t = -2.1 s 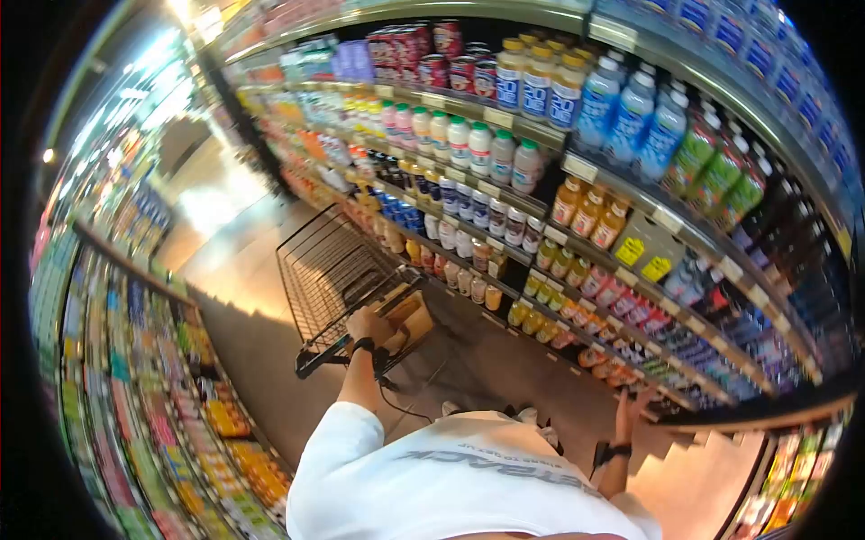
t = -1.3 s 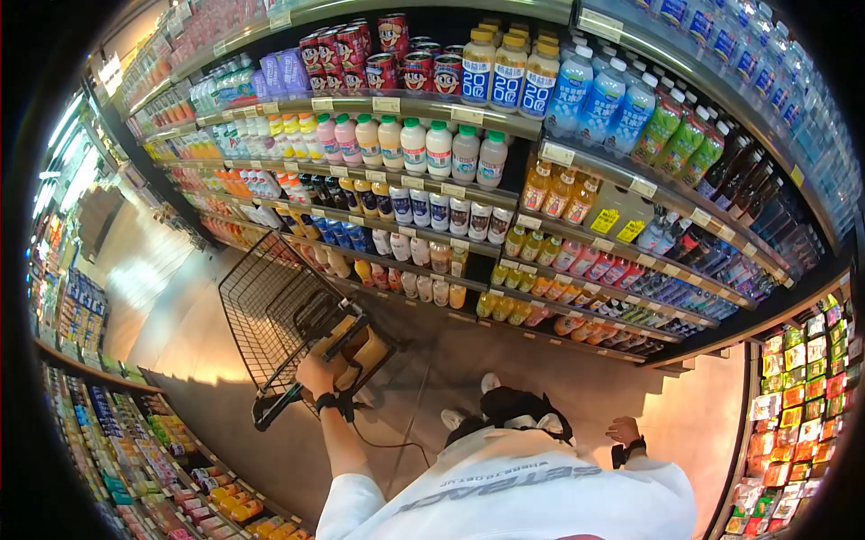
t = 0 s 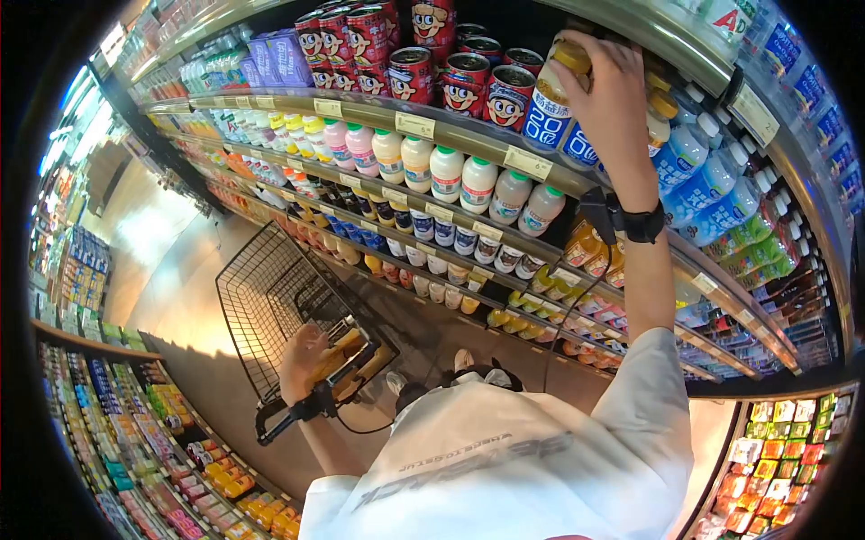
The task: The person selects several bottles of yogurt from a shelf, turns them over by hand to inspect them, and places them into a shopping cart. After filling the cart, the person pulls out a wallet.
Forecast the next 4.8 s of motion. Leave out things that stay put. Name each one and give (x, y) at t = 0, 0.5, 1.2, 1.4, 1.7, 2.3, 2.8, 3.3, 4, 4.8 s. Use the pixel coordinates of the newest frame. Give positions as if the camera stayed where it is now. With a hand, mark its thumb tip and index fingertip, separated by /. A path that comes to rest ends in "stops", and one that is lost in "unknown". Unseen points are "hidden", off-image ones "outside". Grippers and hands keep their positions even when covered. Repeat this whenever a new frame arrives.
yellow-capped yogurt bottle with blue label: (554, 97) (529, 107) (360, 290) (353, 283) (355, 275) (367, 230) (366, 222) (353, 254) (349, 246) (324, 249)
left hand: (326, 334)/(317, 328) (293, 307)/(293, 297) (333, 313)/(302, 270) (334, 305)/(303, 264) (347, 297)/(312, 254) (368, 302)/(298, 221) (333, 272)/(289, 213) (324, 259)/(301, 229) (304, 268)/(296, 225) (266, 234)/(280, 221)
right hand: (554, 64)/(564, 32) (541, 77)/(574, 47) (340, 276)/(326, 264) (340, 273)/(328, 251) (344, 244)/(332, 246) (335, 229)/(333, 198) (327, 248)/(355, 188) (319, 288)/(334, 211) (337, 292)/(344, 233) (330, 311)/(322, 245)

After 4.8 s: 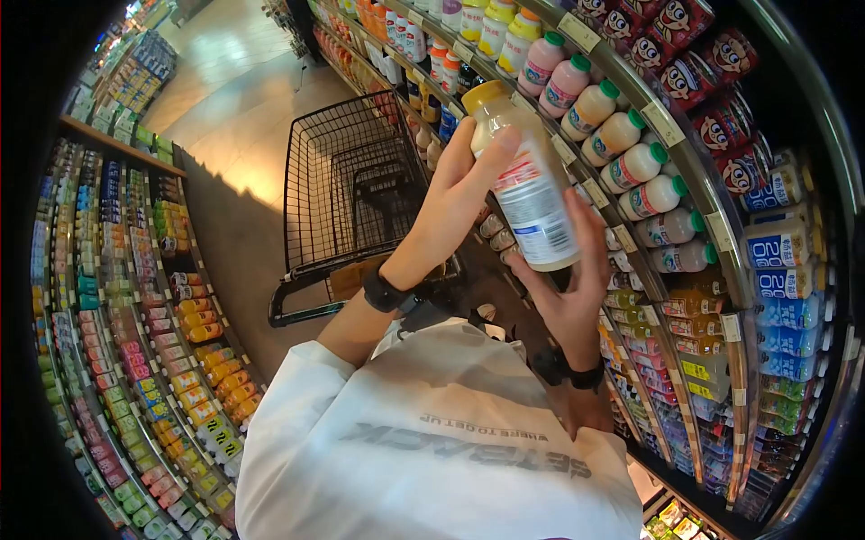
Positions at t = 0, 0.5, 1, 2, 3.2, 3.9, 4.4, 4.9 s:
yellow-capped yogurt bottle with blue label: (523, 178) (526, 185) (534, 192) (529, 210) (430, 170) (408, 212) stops
left hand: (513, 130)/(518, 122) (476, 129)/(514, 123) (484, 156)/(517, 129) (479, 229)/(509, 134) (433, 163)/(432, 134) (410, 203)/(409, 202) (412, 217)/(406, 208) (413, 168)/(405, 164)
right hand: (514, 260)/(569, 191) (508, 266)/(566, 209) (509, 270)/(577, 215) (513, 260)/(568, 258) (485, 226)/(509, 183) (601, 271)/(608, 251) (801, 277)/(824, 271) (801, 233)/(816, 233)

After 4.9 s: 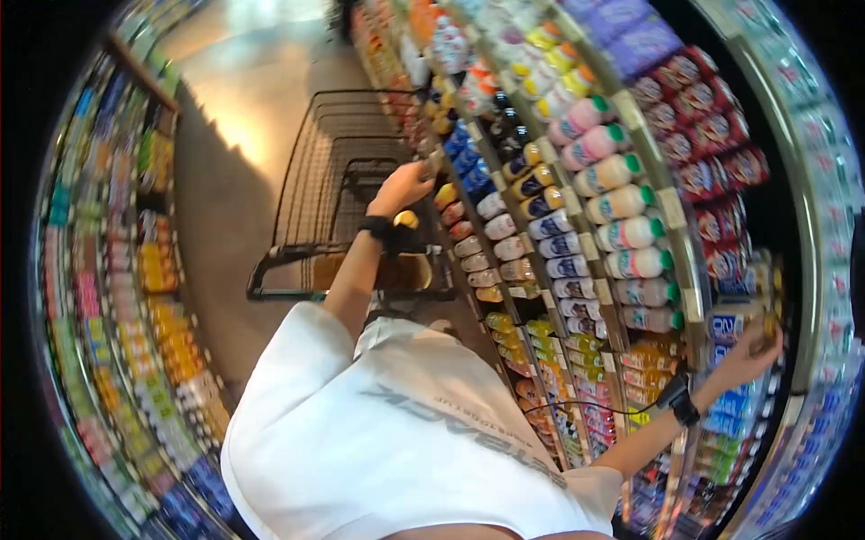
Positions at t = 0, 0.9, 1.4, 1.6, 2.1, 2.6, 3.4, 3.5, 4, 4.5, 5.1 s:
yellow-capped yogurt bottle with blue label: (741, 327) (563, 246) (579, 255) (585, 261) (566, 249) (538, 208) (383, 189) (379, 199) (369, 214) (379, 213) (381, 218)
left hand: (435, 180)/(426, 173) (558, 298)/(556, 218) (561, 312)/(589, 230) (562, 290)/(578, 212) (574, 271)/(592, 227) (526, 230)/(549, 189) (394, 183)/(381, 165) (389, 188)/(377, 177) (373, 211)/(358, 197) (379, 216)/(378, 209) (378, 215)/(377, 206)
right hand: (761, 320)/(774, 321) (602, 244)/(622, 205) (568, 265)/(608, 228) (568, 263)/(615, 231) (514, 282)/(587, 230) (499, 285)/(581, 234) (518, 317)/(570, 272) (520, 318)/(581, 272) (519, 328)/(600, 287) (525, 312)/(571, 276) (584, 316)/(606, 300)

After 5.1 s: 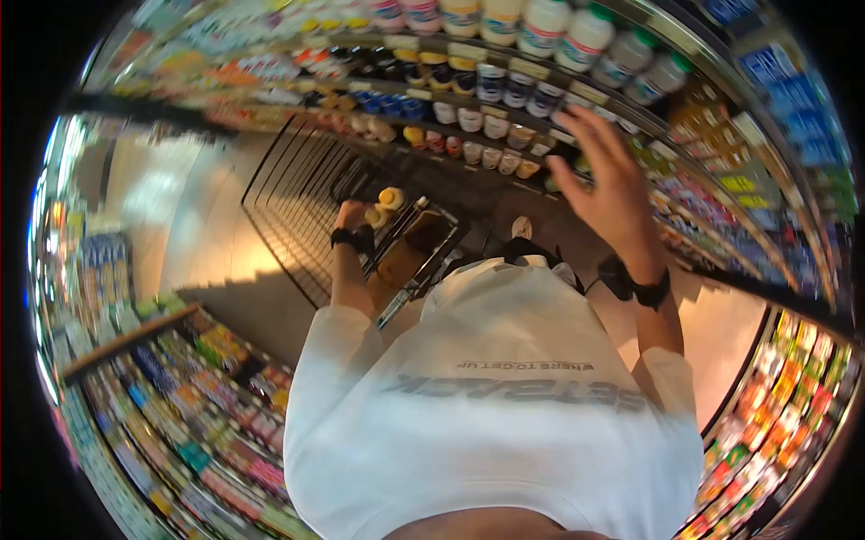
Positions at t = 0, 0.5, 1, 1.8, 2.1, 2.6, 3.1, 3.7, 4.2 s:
yellow-capped yogurt bottle with blue label: (789, 71) (789, 71) (770, 55) (742, 92) (458, 136) (448, 160) (399, 196) (449, 153) (471, 233)
left hand: (370, 216)/(364, 211) (316, 201)/(313, 198) (367, 171)/(363, 163) (456, 152)/(423, 136) (526, 173)/(426, 97) (494, 234)/(466, 160) (455, 213)/(389, 181) (482, 225)/(409, 172) (515, 228)/(474, 151)
right hand: (558, 159)/(564, 120) (795, 100)/(810, 91) unknown

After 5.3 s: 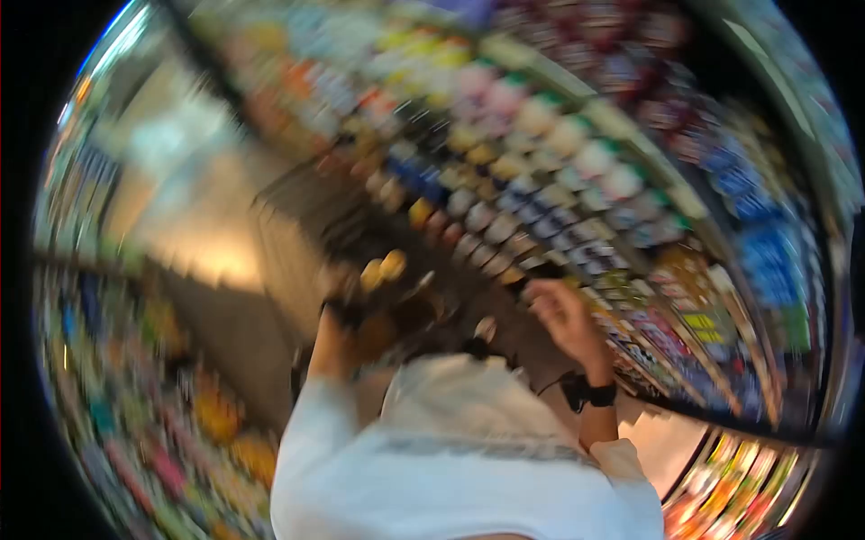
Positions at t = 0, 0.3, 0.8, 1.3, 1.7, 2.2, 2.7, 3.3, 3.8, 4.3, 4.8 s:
yellow-capped yogurt bottle with blue label: (341, 281) (350, 288) (369, 294) stops
yellow-capped yogurt bottle with blue label: (747, 172) (747, 172) (747, 170) (745, 179) (739, 243) (618, 261) (582, 244) (576, 246) (574, 273) (559, 265) (574, 259)
left hand: (356, 268)/(350, 264) (355, 286)/(345, 286) (340, 258)/(336, 263) (320, 215)/(304, 204) (435, 213)/(430, 178) (608, 326)/(605, 259) (563, 272)/(596, 232) (614, 308)/(594, 242) (597, 326)/(602, 262) (611, 290)/(596, 240) (618, 319)/(611, 239)
right hand: (536, 303)/(534, 290) (683, 257)/(678, 247) (783, 164)/(796, 160) (764, 174)/(782, 173) (797, 274)/(812, 257) (705, 280)/(725, 240) (668, 280)/(683, 241) (661, 229)/(632, 196) (661, 284)/(661, 215) (618, 258)/(621, 201) (627, 257)/(635, 210)

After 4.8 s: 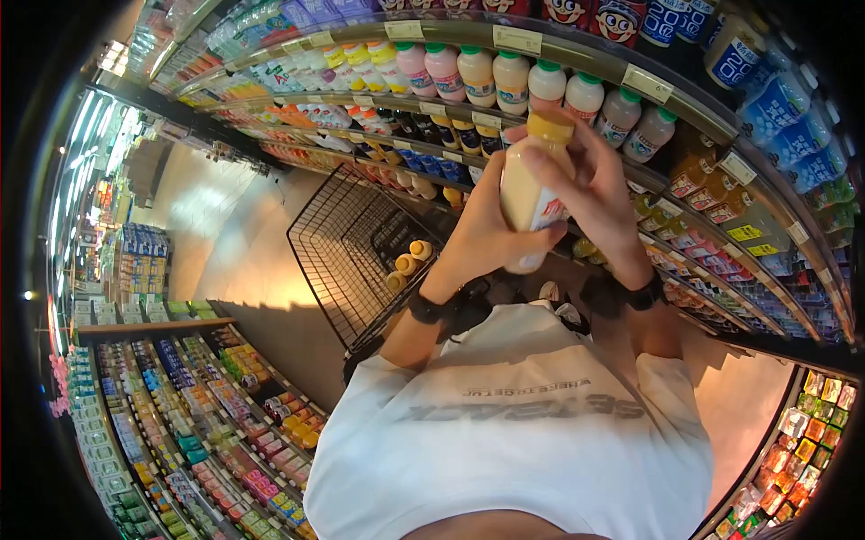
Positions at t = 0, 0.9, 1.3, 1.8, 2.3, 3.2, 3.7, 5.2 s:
yellow-capped yogurt bottle with blue label: (535, 189) (550, 225) (557, 187) (579, 200) (565, 186) (518, 195) (443, 220) (378, 265)
left hand: (565, 235)/(538, 151) (556, 283)/(574, 215) (575, 241)/(558, 161) (585, 260)/(584, 174) (580, 240)/(568, 161) (541, 257)/(553, 167) (454, 279)/(479, 188) (325, 354)/(317, 343)
right hand: (528, 160)/(531, 109) (544, 226)/(549, 100) (534, 179)/(569, 93) (555, 212)/(589, 107) (537, 226)/(594, 91) (543, 224)/(545, 132) (457, 251)/(456, 147) (377, 261)/(372, 250)

